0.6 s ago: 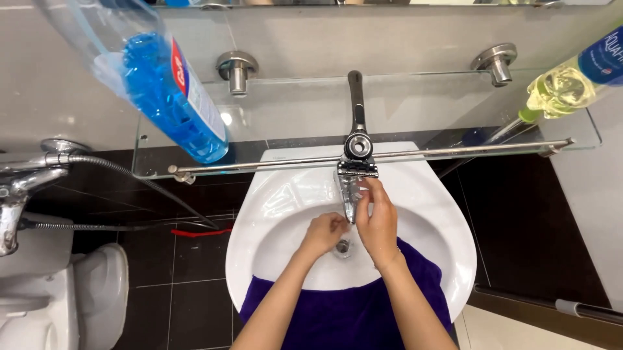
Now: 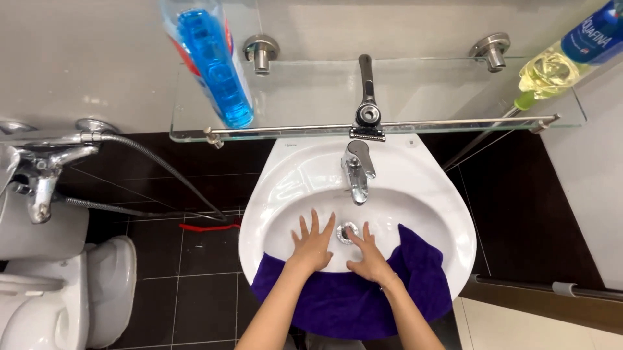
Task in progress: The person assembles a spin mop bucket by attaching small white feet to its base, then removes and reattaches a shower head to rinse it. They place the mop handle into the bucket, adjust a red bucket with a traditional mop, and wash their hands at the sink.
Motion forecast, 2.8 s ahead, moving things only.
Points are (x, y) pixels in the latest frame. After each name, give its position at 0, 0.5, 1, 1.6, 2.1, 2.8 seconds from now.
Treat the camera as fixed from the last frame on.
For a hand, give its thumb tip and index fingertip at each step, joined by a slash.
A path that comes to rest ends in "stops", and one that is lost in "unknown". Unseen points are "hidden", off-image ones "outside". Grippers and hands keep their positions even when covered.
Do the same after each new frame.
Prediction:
blue glass cleaner spray bottle: (207, 53) (207, 53) (207, 53) (207, 53) outside outside
left hand: (329, 255)/(331, 217) (335, 261)/(336, 212) (326, 281)/(329, 222) (250, 177)/(246, 177) (245, 45)/outside outside
right hand: (348, 265)/(346, 231) (344, 260)/(355, 212) (341, 274)/(346, 212) (290, 175)/(293, 158) outside outside

